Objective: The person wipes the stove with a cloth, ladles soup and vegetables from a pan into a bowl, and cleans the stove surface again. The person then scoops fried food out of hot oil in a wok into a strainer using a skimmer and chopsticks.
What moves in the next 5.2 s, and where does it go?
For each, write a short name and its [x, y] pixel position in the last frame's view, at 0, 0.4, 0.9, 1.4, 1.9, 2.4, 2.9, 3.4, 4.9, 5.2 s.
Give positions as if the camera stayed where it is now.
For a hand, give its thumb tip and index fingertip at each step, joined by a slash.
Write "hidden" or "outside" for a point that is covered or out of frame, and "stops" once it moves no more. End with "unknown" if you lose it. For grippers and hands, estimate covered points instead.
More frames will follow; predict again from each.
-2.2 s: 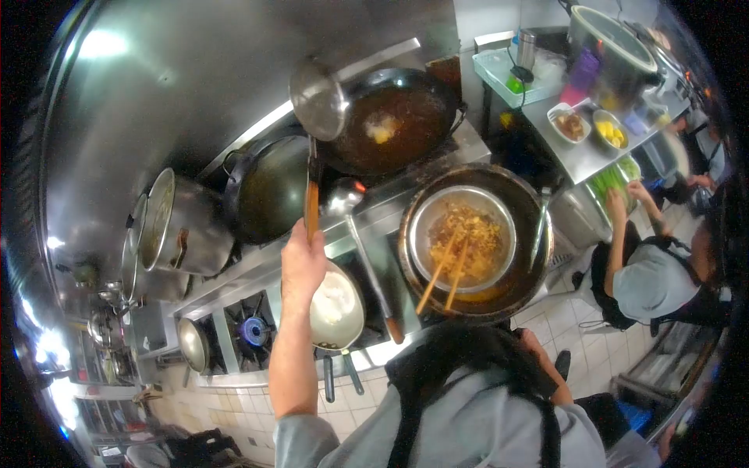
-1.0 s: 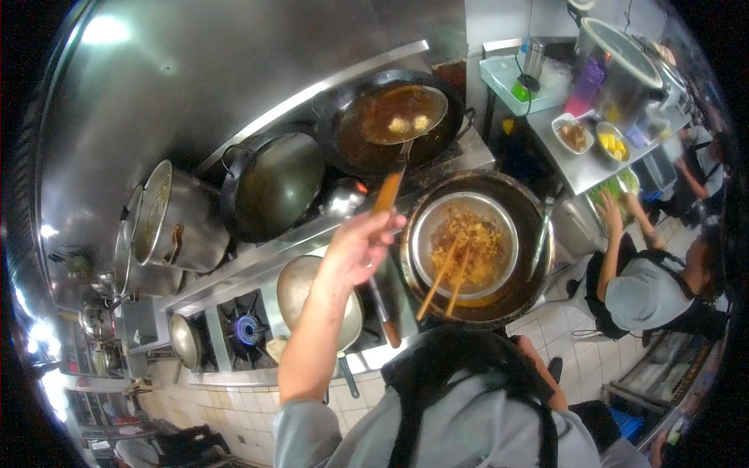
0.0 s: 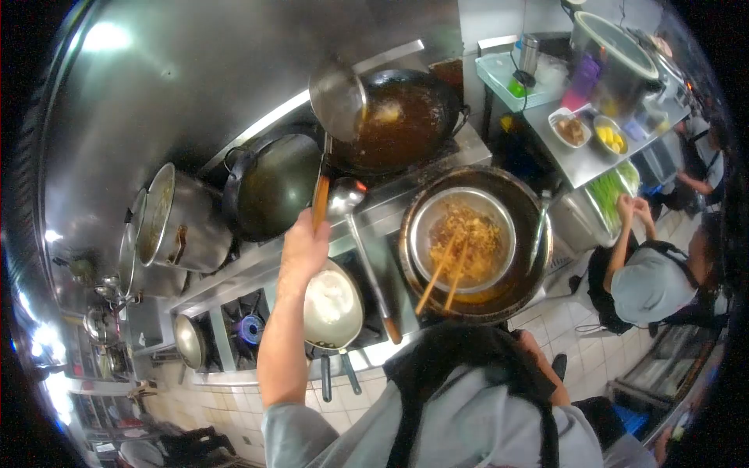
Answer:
mesh skimmer with wooden handle: [337, 105] [363, 92] [393, 111] [367, 109] [383, 124] [389, 118] [318, 114] [356, 133] [372, 85] [336, 89]
golden fried food piece: [382, 115] hidden hidden hidden hidden [363, 139] [363, 139] [366, 135] [402, 127] [402, 127]
golden fried food piece: [393, 110] hidden hidden hidden hidden hidden [372, 142] [372, 144] [409, 113] [409, 113]
left hand: [325, 224]/[317, 214] [348, 223]/[340, 208] [382, 231]/[385, 228] [348, 242]/[342, 227] [370, 243]/[372, 239] [377, 246]/[380, 239] [318, 236]/[318, 234] [345, 241]/[349, 238] [341, 226]/[332, 205] [314, 218]/[304, 200]

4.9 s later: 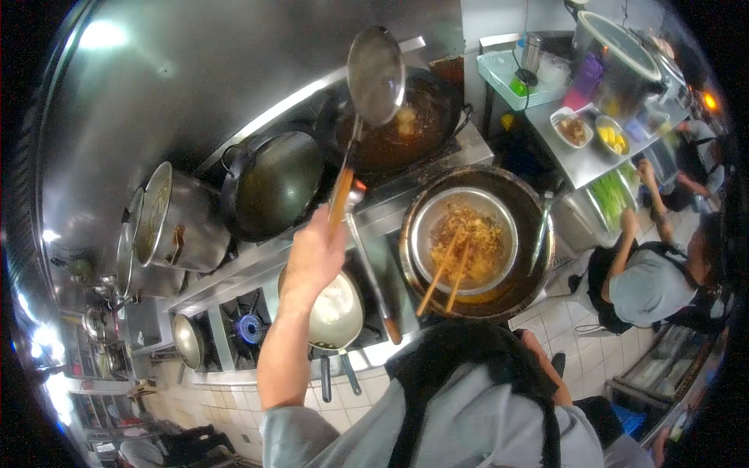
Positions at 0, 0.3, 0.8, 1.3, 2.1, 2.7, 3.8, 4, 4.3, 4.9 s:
mesh skimmer with wooden handle: [374, 83] [336, 86] [351, 127] [407, 123] [343, 118] [362, 106] [391, 104] [373, 102] [349, 96] [339, 109]
golden fried food piece: [405, 126] [405, 126] [405, 126] [404, 120] [369, 126] [387, 130] hidden hidden hidden [355, 119]
golden fried food piece: [407, 115] [407, 115] [407, 115] [430, 110] [384, 111] [396, 121] hidden hidden [382, 96] [382, 96]
left hand: [342, 228]/[333, 206] [314, 220]/[304, 201] [332, 244]/[333, 240] [361, 218]/[372, 219] [332, 219]/[336, 222] [330, 225]/[323, 219] [357, 240]/[349, 223] [343, 235]/[334, 219] [323, 228]/[312, 211] [328, 221]/[325, 216]

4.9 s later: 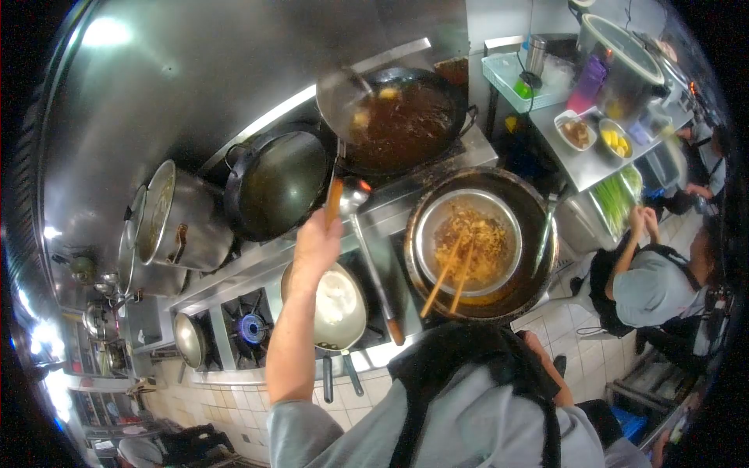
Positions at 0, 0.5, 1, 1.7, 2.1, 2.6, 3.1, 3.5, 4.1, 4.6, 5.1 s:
mesh skimmer with wooden handle: [345, 109] [377, 107] [396, 118] [364, 111] [332, 113] [387, 139] [404, 114] [376, 124] [352, 137] [336, 141] [349, 131]
golden fried food piece: [362, 119] [390, 113] [408, 126] [394, 149] [394, 149] [388, 138] [374, 122] [356, 130] [326, 140] stops
golden fried food piece: [387, 94] [400, 91] [421, 101] [409, 145] [409, 145] [401, 144] [388, 128] [362, 138] [340, 150] [337, 150] [347, 143]
left hand: [334, 221]/[330, 216] [372, 211]/[374, 210] [374, 237]/[379, 230] [332, 253]/[326, 236] [311, 230]/[303, 222] [329, 242]/[334, 247] [392, 205]/[397, 207] [390, 241]/[395, 234] [372, 430]/[399, 407] [346, 395]/[365, 376] [365, 372]/[379, 355]
right hand: [515, 341]/[514, 339] [516, 343]/[515, 337] [517, 340]/[515, 337] [515, 341]/[513, 338] [513, 341]/[513, 340] [514, 342]/[513, 338] [514, 338]/[515, 337] [568, 312]/[563, 309] [449, 251]/[440, 245] [376, 196]/[367, 205] [409, 198]/[411, 201]

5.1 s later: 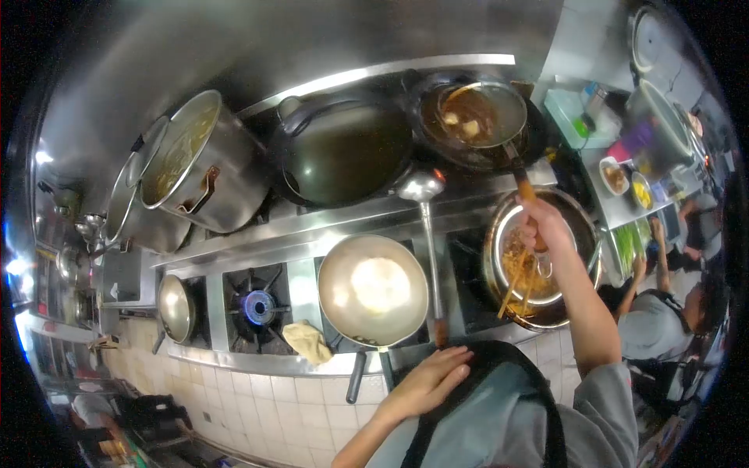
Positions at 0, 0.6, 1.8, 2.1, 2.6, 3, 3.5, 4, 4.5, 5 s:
mesh skimmer with wooden handle: [486, 118] [526, 107] [477, 115] [470, 101] [462, 116] [489, 107] [535, 104] [509, 118] [492, 112] [533, 106]
golden fried food piece: [451, 119] [469, 130] [449, 134] [447, 134] [447, 134] [447, 134] [447, 134] [479, 96] [463, 106] [466, 132]
golden fried food piece: [470, 129] [482, 132] [470, 141] [505, 154] stops
right hand: [525, 200]/[521, 203] [553, 216]/[552, 212] [538, 251]/[537, 226] [534, 250]/[535, 223] [524, 249]/[525, 224] [539, 233]/[541, 210] [560, 217]/[558, 207] [538, 207]/[538, 206] [541, 224]/[538, 221] [568, 230]/[567, 213]

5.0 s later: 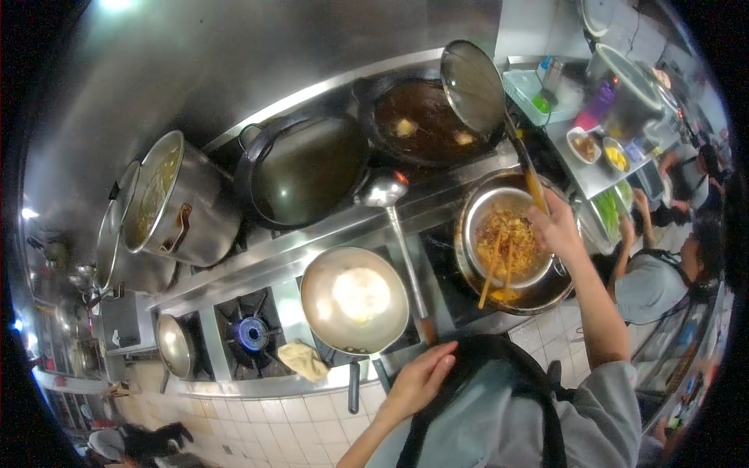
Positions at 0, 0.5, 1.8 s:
mesh skimmer with wooden handle: [474, 91] [453, 120] [404, 100]
right hand: [533, 208]/[530, 191] [506, 212]/[501, 208] [490, 230]/[485, 207]

